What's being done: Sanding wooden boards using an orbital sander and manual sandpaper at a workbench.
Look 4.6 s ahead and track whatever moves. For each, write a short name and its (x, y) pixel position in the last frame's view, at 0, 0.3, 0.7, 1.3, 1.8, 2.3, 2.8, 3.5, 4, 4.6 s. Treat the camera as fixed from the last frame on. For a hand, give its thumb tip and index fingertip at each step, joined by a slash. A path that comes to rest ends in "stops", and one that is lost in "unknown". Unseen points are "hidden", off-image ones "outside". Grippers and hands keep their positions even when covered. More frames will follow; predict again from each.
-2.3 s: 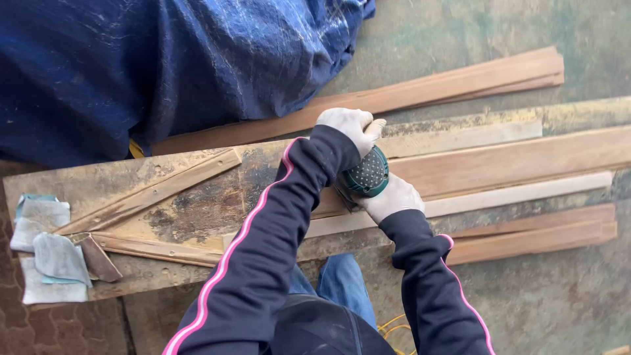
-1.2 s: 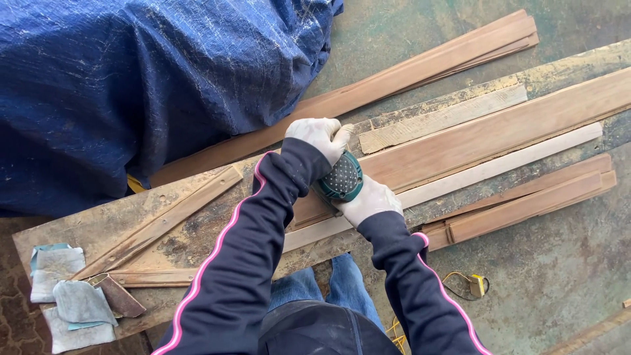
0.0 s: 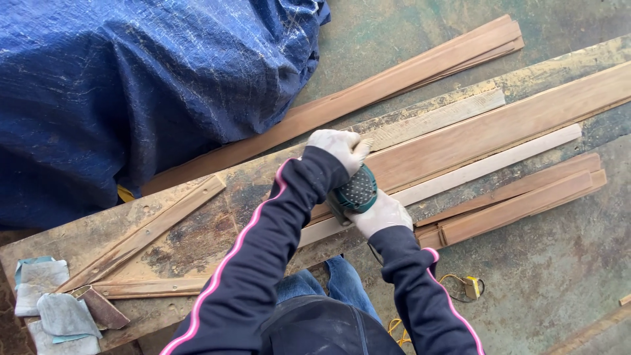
green corded orbital sander: (353, 189) (398, 191) (364, 206) (320, 209) (450, 155) (506, 111) (457, 137) (358, 173) (373, 162) (510, 122)
left hand: (368, 142)/(356, 151) (415, 146)/(397, 153) (376, 164)/(362, 172) (312, 174)/(313, 172) (448, 119)/(435, 127) (505, 85)/(489, 101) (447, 118)/(434, 131) (334, 156)/(329, 166) (350, 143)/(344, 155) (514, 89)/(494, 99)
right hand: (345, 211)/(365, 199) (389, 209)/(407, 201) (363, 226)/(377, 207) (345, 225)/(346, 217) (458, 168)/(458, 156) (507, 125)/(506, 108) (464, 146)/(456, 125) (375, 179)/(372, 155) (388, 173)/(385, 150) (506, 140)/(515, 131)

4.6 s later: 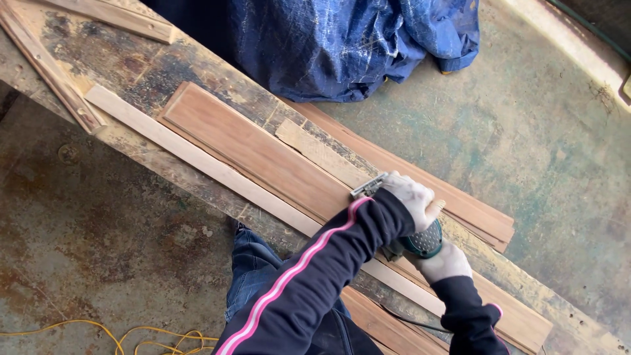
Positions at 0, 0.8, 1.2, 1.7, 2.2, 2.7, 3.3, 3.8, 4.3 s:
green corded orbital sander: (418, 236) (373, 205) (333, 174) (370, 238) (280, 164) (216, 119) (313, 204) (259, 168) (196, 127)
left hand: (440, 204)/(423, 201) (400, 165)/(381, 164) (352, 129)/(335, 133) (385, 199)/(368, 198) (279, 108)/(274, 117) (208, 62)/(204, 76) (307, 163)/(297, 172) (246, 120)/(243, 133) (173, 71)/(179, 87)
right hand: (403, 250)/(419, 255) (353, 225)/(365, 225) (317, 198)/(333, 198) (358, 255)/(370, 257) (273, 187)/(298, 187) (207, 147)/(242, 146) (311, 228)/(336, 220) (260, 192)/(290, 184) (206, 157)/(232, 143)

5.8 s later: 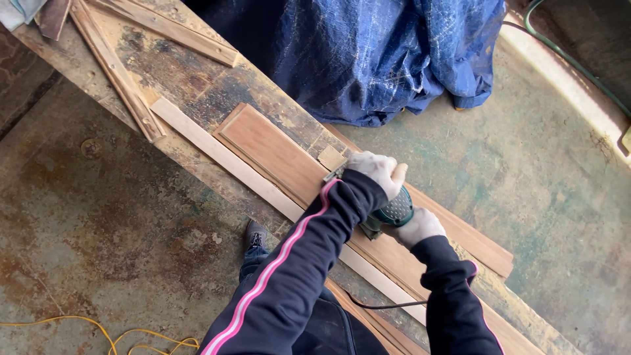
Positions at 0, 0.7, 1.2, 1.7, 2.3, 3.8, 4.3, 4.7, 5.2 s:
green corded orbital sander: (390, 206) (471, 288) (413, 247) (462, 281) (517, 341) (459, 308) (510, 351) (483, 308) (370, 226)
left hand: (403, 164)/(388, 170) (499, 261)/(478, 260) (421, 223)/(425, 215) (474, 260)/(469, 254) (542, 321)/(524, 319) (476, 287)/(461, 287) (536, 335)/(515, 328) (502, 286)/(485, 282) (377, 192)/(371, 192)
right hand: (381, 228)/(401, 229) (455, 303)/(469, 301) (428, 274)/(424, 267) (473, 309)/(469, 299) outside/(512, 345) (454, 323)/(463, 313) outside (476, 324)/(488, 315) (370, 247)/(389, 240)

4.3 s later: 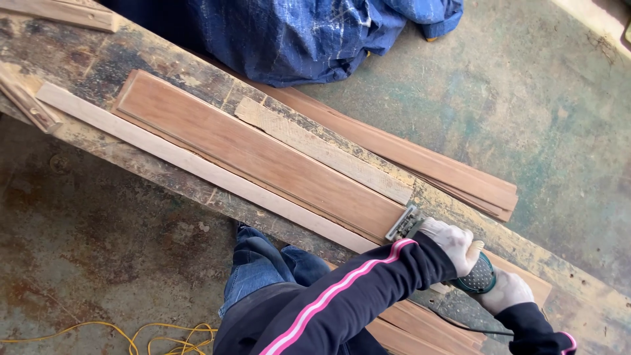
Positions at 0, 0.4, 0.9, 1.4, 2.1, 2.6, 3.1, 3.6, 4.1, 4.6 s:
green corded orbital sander: (469, 270) (422, 227) (272, 163) (148, 107) (278, 156) (365, 229) (279, 169) (163, 112) (208, 155) (242, 177)
left hand: (480, 244)/(463, 242) (421, 196)/(410, 198) (255, 122)/(259, 126) (143, 64)/(159, 67) (293, 109)/(291, 114) (369, 186)/(362, 188) (270, 122)/(268, 129) (147, 60)/(157, 72) (191, 106)/(197, 113) (223, 130)/(227, 134)
right hand: (467, 288)/(479, 281) (424, 247)/(440, 237) (282, 186)/(305, 176) (165, 131)/(183, 131) (271, 176)/(295, 179) (359, 251)/(381, 250) (283, 192)/(310, 192) (167, 134)/(196, 126) (211, 179)/(240, 168) (249, 197)/(275, 189)

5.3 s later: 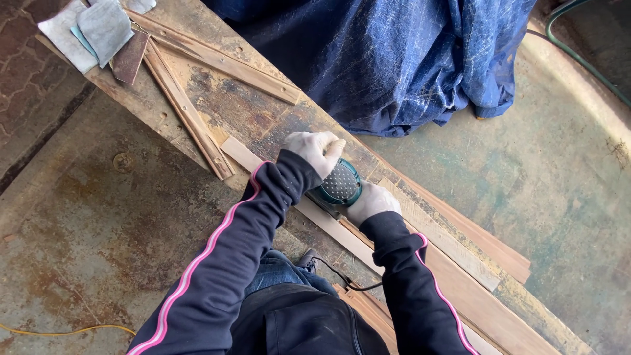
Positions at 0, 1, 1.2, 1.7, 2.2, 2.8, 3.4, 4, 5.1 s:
green corded orbital sander: (335, 182) (424, 234) (427, 212) (414, 267) (409, 223) (400, 204) (387, 256) (382, 194) (362, 223)
left hand: (341, 140)/(335, 146) (455, 199)/(436, 194) (460, 179)/(442, 175) (446, 237)/(427, 228) (442, 190)/(421, 184) (431, 168)/(412, 167) (415, 221)/(397, 214) (409, 155)/(391, 154) (383, 187)/(368, 182)
right hand: (335, 206)/(352, 194) (403, 247)/(415, 253) (408, 226)/(418, 238) (391, 277)/(401, 281) (389, 237)/(401, 243) (381, 219)/(399, 228) (367, 266)/(385, 270) (364, 211)/(384, 216) (346, 238)/(367, 237)

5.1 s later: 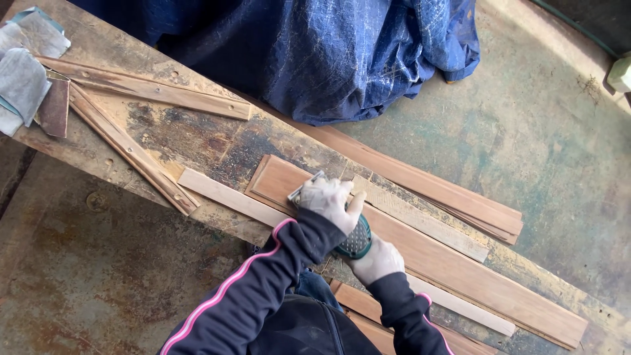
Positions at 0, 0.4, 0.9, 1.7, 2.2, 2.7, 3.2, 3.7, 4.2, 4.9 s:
green corded orbital sander: (349, 234) (336, 184) (326, 226) (345, 220) (461, 268) (508, 299) (491, 296) (466, 285) (438, 271) (377, 234)
left hand: (363, 196)/(348, 192) (349, 138)/(336, 143) (338, 186)/(324, 179) (359, 185)/(350, 176) (484, 242)/(452, 237) (533, 290)/(503, 278) (510, 289)/(482, 277) (477, 273)/(455, 264) (448, 253)/(432, 248) (382, 210)/(372, 205)
right hand: (336, 251)/(358, 244) (329, 206)/(349, 204) (324, 242)/(344, 240) (358, 243)/(361, 232) (454, 284)/(466, 272) (499, 307)/(507, 297) (483, 304)/(492, 289) (459, 293)/(472, 282) (435, 280)/(448, 271) (379, 250)/(393, 235)

